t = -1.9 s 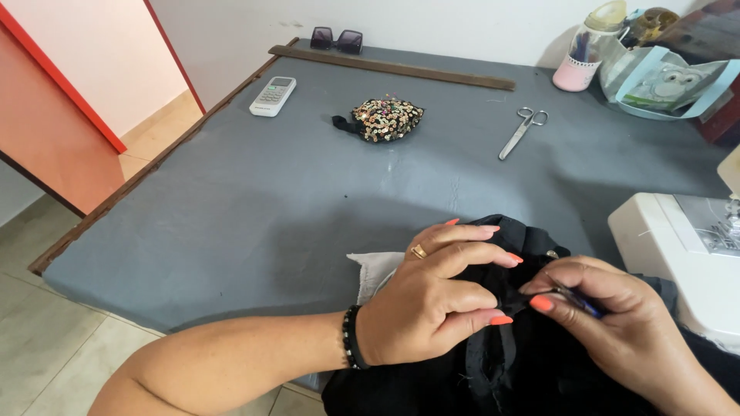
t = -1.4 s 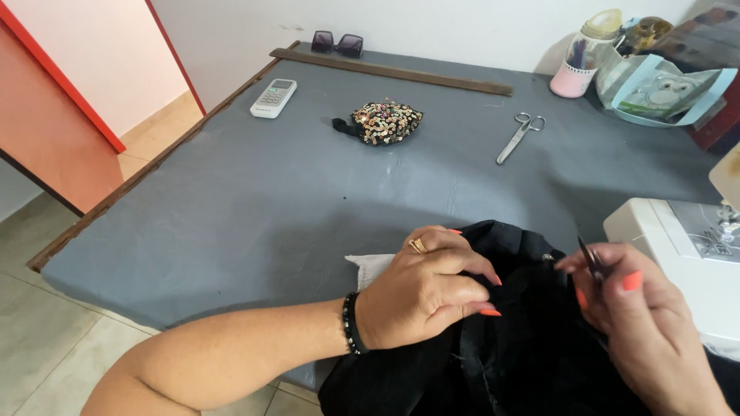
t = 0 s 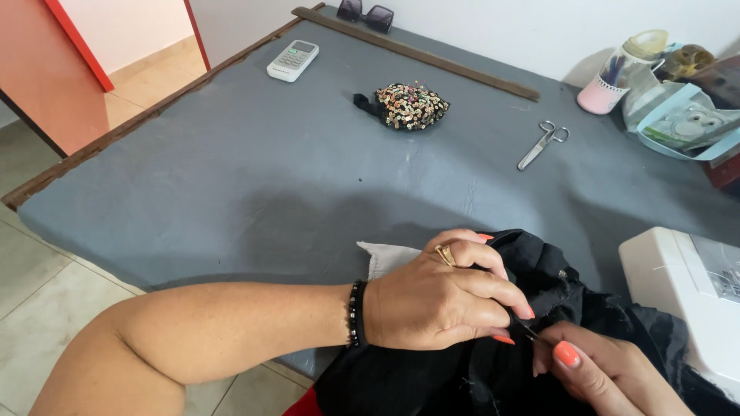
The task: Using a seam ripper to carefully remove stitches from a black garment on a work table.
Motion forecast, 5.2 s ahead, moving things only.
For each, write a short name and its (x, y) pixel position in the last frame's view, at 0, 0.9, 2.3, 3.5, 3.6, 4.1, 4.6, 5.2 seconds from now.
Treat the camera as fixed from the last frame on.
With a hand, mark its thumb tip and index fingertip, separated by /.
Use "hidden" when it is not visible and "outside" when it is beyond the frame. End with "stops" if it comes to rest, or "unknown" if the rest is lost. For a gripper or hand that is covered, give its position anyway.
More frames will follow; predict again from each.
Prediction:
black trousers: (503, 361) (495, 360) (508, 365) (506, 348) (506, 352) (503, 345) (514, 338) (579, 367)
blue-handled thread snips: (536, 336) (538, 336) (572, 329) (606, 324) (604, 325) (607, 333) (486, 412) outside
left hand: (510, 335)/(504, 327) (514, 326)/(495, 321) (509, 327)/(478, 329) (505, 314)/(425, 290) (489, 309)/(407, 280) (531, 204)/(523, 196) (504, 270)/(486, 256) (711, 127)/(658, 190)
right hand: (554, 344)/(544, 384) (550, 336)/(543, 382) (526, 332)/(534, 294) (556, 324)/(570, 314) (556, 324)/(566, 314) (547, 326)/(570, 318) (488, 402)/(471, 361) outside/(610, 384)

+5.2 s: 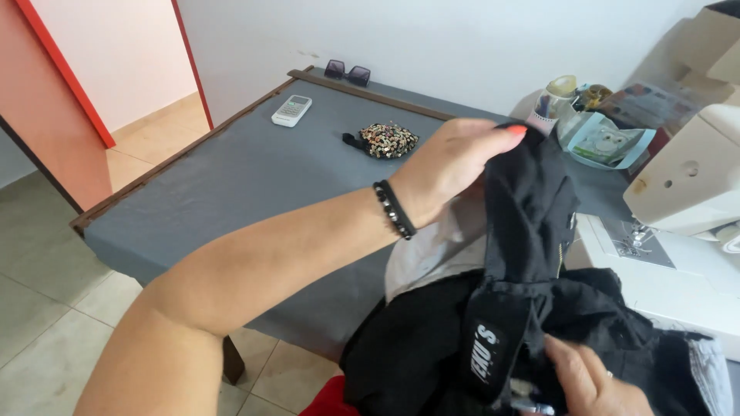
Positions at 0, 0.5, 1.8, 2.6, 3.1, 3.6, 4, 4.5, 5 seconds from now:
black trousers: (509, 300) (482, 224) (490, 225) (486, 248) (473, 273) (483, 273) (488, 287) (493, 280) (490, 287)
blue-handled thread snips: (530, 400) hidden (611, 268) (601, 326) (518, 372) (521, 381) (528, 389) (532, 393) (580, 398)
left hand: (521, 129)/(507, 163) (354, 57)/(375, 49) (413, 49)/(411, 46) (489, 253)/(456, 257) (479, 227)/(475, 243) (477, 250)/(428, 245) (478, 295)/(454, 289) (468, 294)/(453, 293) (464, 313)/(445, 313)
right hand: (552, 386)/(548, 329) (629, 203)/(628, 181) (578, 296)/(606, 242) (571, 320)/(577, 315) (534, 353)/(514, 329) (536, 363)/(509, 337) (549, 375)/(516, 344) (564, 382)/(522, 348) (589, 400)/(556, 371)

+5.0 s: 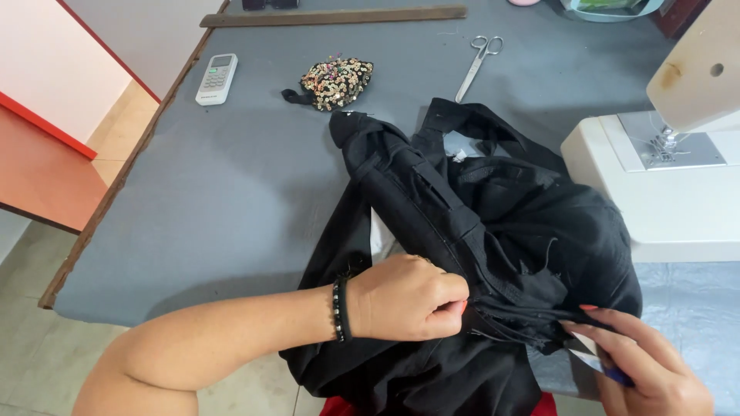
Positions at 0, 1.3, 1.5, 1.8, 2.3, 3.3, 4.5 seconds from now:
blue-handled thread snips: (601, 361) (550, 321) (558, 318) (561, 322) (565, 325) (614, 320) (574, 378)
left hand: (450, 300)/(428, 308) (445, 278)/(470, 286) (461, 288)/(479, 307) (464, 270)/(461, 301) (480, 314)/(454, 311) (516, 314)/(482, 318) (494, 318)/(488, 325)
right hand: (613, 359)/(571, 334) (527, 306)/(535, 298) (531, 304)/(536, 295) (533, 306)/(540, 299) (535, 307)/(542, 304) (582, 301)/(597, 299) (591, 385)/(555, 387)

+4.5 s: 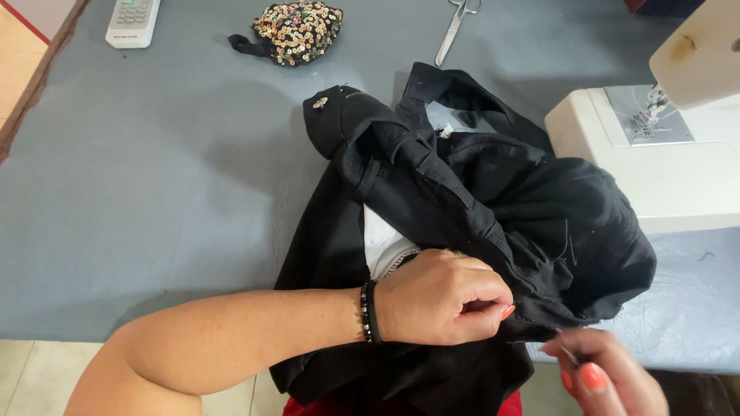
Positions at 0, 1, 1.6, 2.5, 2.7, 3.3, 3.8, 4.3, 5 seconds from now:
black trousers: (474, 237) (477, 240) (473, 241) (491, 242) (492, 243) (500, 250) (485, 249) (479, 255) (481, 254)
blue-handled thread snips: (571, 356) (537, 325) (527, 322) (593, 374) (555, 365) (543, 354) (484, 415) (552, 340) (580, 304)
left hand: (502, 305)/(495, 313) (509, 311)/(501, 317) (504, 313)/(491, 320) (513, 324)/(506, 300) (483, 304)/(495, 290) (521, 331)/(492, 307) (524, 344)/(441, 333) (488, 330)/(451, 336) (492, 330)/(459, 336)
right hand: (594, 364)/(548, 363) (551, 330)/(531, 363) (535, 327)/(536, 371) (515, 381)/(561, 347) (514, 341)/(535, 321) (518, 347)/(532, 317) (507, 387)/(473, 367) (511, 332)/(532, 303) (551, 293)/(555, 284)

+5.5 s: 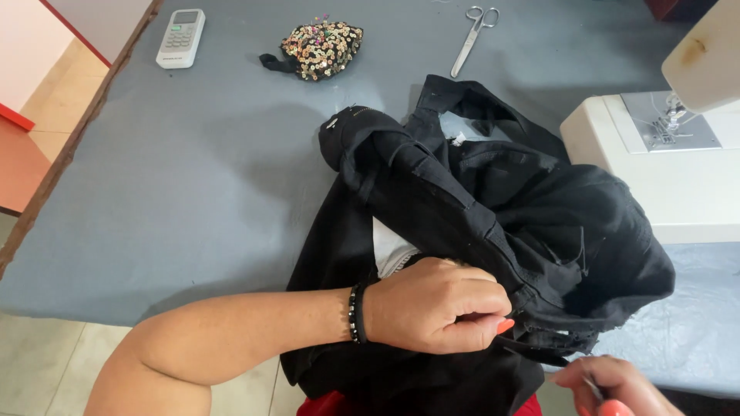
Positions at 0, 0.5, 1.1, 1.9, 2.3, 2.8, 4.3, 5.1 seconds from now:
black trousers: (480, 243) (449, 235) (445, 230) (450, 232) (448, 232) (464, 240) (486, 242) (481, 236)
blue-handled thread snips: (594, 391) (533, 343) (525, 326) (519, 328) (591, 369) (564, 312) (543, 363) (593, 328)
left hand: (504, 320)/(472, 323) (477, 327)/(469, 326) (476, 320)/(471, 321) (479, 328)/(481, 327) (483, 316)/(464, 321) (474, 325)/(449, 325) (484, 342)/(461, 292) (488, 289)/(479, 260)
right hand: (598, 389)/(550, 385) (543, 351)/(521, 377) (528, 330)/(520, 363) (524, 336)/(519, 361) (582, 373)/(573, 367) (536, 293)/(543, 296) (489, 366)/(515, 324) (566, 321)/(562, 316)

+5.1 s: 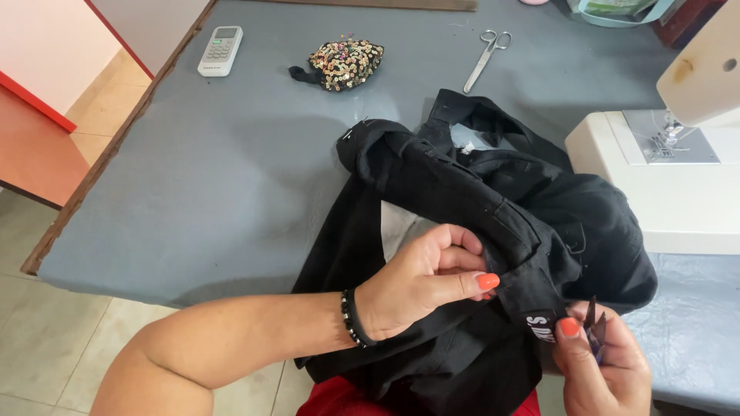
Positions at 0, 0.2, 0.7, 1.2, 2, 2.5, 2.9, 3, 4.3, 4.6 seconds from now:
black trousers: (486, 237) (490, 240) (489, 239) (488, 242) (487, 245) (488, 243) (481, 241) (485, 237) (520, 234) (516, 240)
blue-handled thread snips: (594, 332) (589, 350) (477, 390) (593, 324) (540, 375) (532, 372) (515, 369) (573, 371) (646, 302) (557, 339)
left hand: (488, 282)/(482, 257) (485, 290)/(482, 251) (497, 318)/(485, 281) (483, 315)/(477, 290) (497, 296)/(469, 297) (478, 303)/(480, 306) (494, 290)/(488, 310) (511, 267)/(494, 288) (532, 287)/(550, 291) (531, 287)/(542, 300)
right hand: (567, 324)/(565, 320) (543, 338)/(558, 330) (495, 380)/(471, 344) (562, 305)/(574, 303) (555, 345)/(525, 337) (565, 337)/(521, 331) (541, 342)/(508, 332) (550, 337)/(543, 306) (667, 310)/(596, 306) (570, 346)/(548, 372)

